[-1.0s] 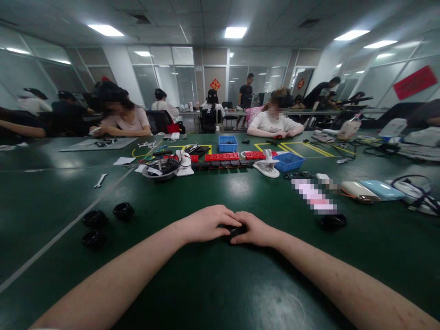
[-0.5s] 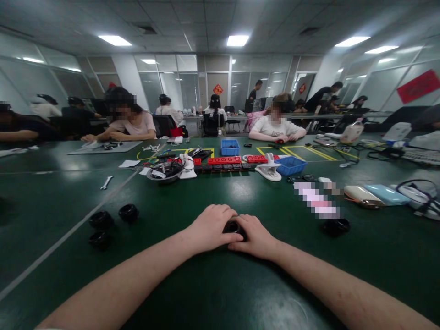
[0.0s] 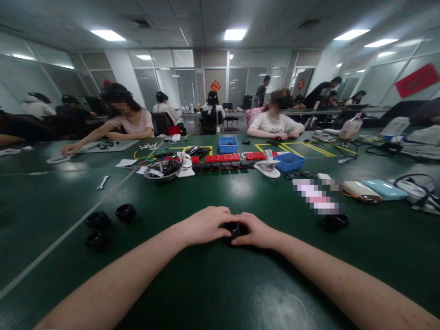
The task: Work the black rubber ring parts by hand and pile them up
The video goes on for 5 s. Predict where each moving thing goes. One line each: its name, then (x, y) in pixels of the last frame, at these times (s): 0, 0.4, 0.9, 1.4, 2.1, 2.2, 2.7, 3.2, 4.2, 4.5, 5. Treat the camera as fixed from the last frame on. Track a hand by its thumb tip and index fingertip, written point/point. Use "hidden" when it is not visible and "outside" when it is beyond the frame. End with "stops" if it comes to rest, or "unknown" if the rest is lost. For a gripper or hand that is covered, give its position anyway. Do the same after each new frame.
left hand: (231, 236)/(242, 226) (244, 233)/(234, 220) (232, 236)/(243, 225) (243, 230)/(235, 220) (239, 234)/(226, 228) (241, 234)/(226, 226) (227, 230)/(244, 227) (239, 229)/(232, 224) (237, 243)/(232, 228) (240, 243)/(234, 223) (234, 238)/(243, 230)
right hand: (232, 244)/(229, 228) (228, 248)/(231, 228) (233, 245)/(230, 230) (230, 249)/(230, 228) (227, 246)/(235, 233) (226, 245)/(236, 234) (235, 244)/(229, 229) (229, 243)/(235, 230) (233, 250)/(236, 232) (233, 251)/(230, 227) (235, 249)/(234, 231)

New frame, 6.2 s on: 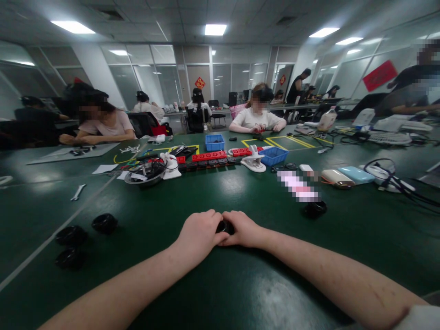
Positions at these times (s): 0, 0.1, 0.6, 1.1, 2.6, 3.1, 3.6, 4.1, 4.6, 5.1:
left hand: (227, 233)/(222, 225) (230, 232)/(220, 225) (217, 233)/(232, 229) (226, 234)/(223, 224) (222, 239)/(228, 229) (222, 238)/(232, 223) (225, 238)/(223, 226) (221, 237)/(233, 223) (222, 238)/(224, 227) (222, 240)/(233, 227)
right hand: (219, 245)/(221, 227) (217, 245)/(221, 227) (224, 248)/(218, 231) (219, 248)/(218, 228) (219, 251)/(219, 231) (224, 248)/(216, 230) (218, 249)/(219, 229) (224, 248)/(216, 229) (218, 249)/(218, 229) (222, 254)/(213, 229)

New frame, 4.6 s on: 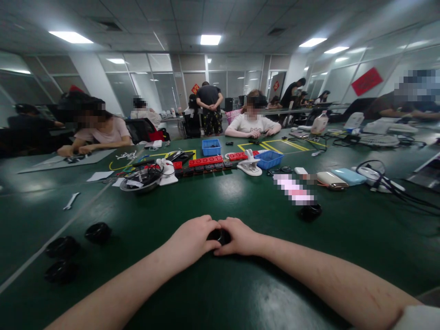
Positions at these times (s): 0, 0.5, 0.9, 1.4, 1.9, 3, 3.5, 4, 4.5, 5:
left hand: (218, 244)/(220, 233) (218, 246)/(229, 232) (216, 249)/(226, 240) (227, 241)/(214, 233) (214, 244)/(228, 235) (213, 243)/(231, 232) (217, 248)/(220, 236) (220, 258)/(231, 234) (216, 250)/(227, 239) (220, 247)/(213, 235)
right hand: (215, 256)/(215, 235) (219, 261)/(210, 235) (218, 262)/(216, 241) (214, 265)/(217, 239) (220, 257)/(217, 240) (223, 256)/(216, 240) (220, 263)/(219, 239) (218, 267)/(210, 236) (229, 259)/(217, 243) (217, 262)/(221, 240)

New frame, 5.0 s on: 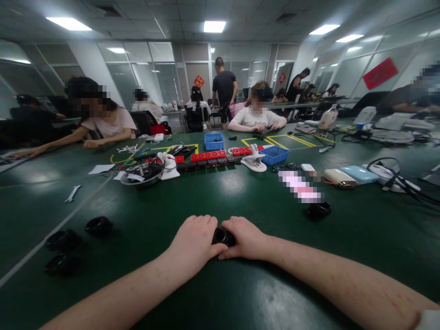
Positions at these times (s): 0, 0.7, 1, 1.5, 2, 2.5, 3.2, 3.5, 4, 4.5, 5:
left hand: (223, 246)/(216, 233) (220, 245)/(225, 233) (229, 238)/(217, 229) (215, 241)/(235, 233) (231, 237)/(218, 230) (217, 243)/(233, 235) (230, 238)/(218, 229) (211, 245)/(231, 234) (224, 240)/(216, 230) (212, 238)/(227, 231) (222, 239)/(215, 229)
right hand: (220, 261)/(224, 238) (219, 256)/(222, 235) (215, 254)/(221, 232) (226, 253)/(221, 236) (214, 250)/(222, 232) (226, 248)/(226, 237) (213, 252)/(220, 232) (223, 251)/(221, 235) (216, 249)/(220, 232) (221, 251)/(216, 233) (219, 252)/(216, 232)

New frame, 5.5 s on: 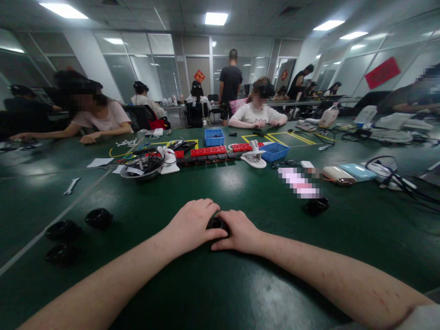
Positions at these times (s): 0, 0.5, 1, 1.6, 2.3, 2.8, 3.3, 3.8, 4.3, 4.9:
left hand: (224, 232)/(218, 216) (216, 235)/(229, 226) (229, 232)/(215, 222) (215, 237)/(230, 226) (218, 232)/(231, 215) (221, 233)/(221, 222) (218, 232)/(233, 220) (216, 233)/(230, 227) (224, 230)/(220, 215) (217, 232)/(227, 223)
right hand: (212, 249)/(216, 224) (219, 249)/(217, 230) (213, 247)/(221, 227) (222, 249)/(219, 229) (223, 248)/(219, 227) (217, 244)/(221, 225) (221, 246)/(213, 222) (222, 246)/(220, 228) (216, 250)/(216, 224) (218, 245)/(223, 228)

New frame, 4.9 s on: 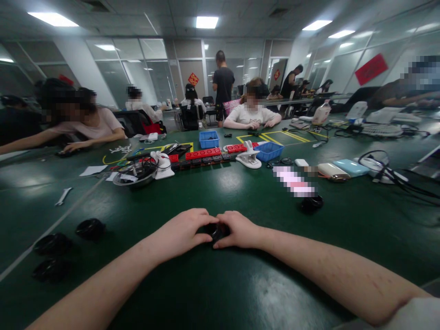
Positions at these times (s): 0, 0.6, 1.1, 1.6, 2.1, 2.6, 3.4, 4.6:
left hand: (210, 236)/(221, 227) (209, 241)/(223, 223) (214, 235)/(215, 225) (206, 238)/(223, 228) (219, 234)/(213, 224) (207, 235)/(223, 229) (210, 240)/(223, 223) (205, 237)/(223, 229)

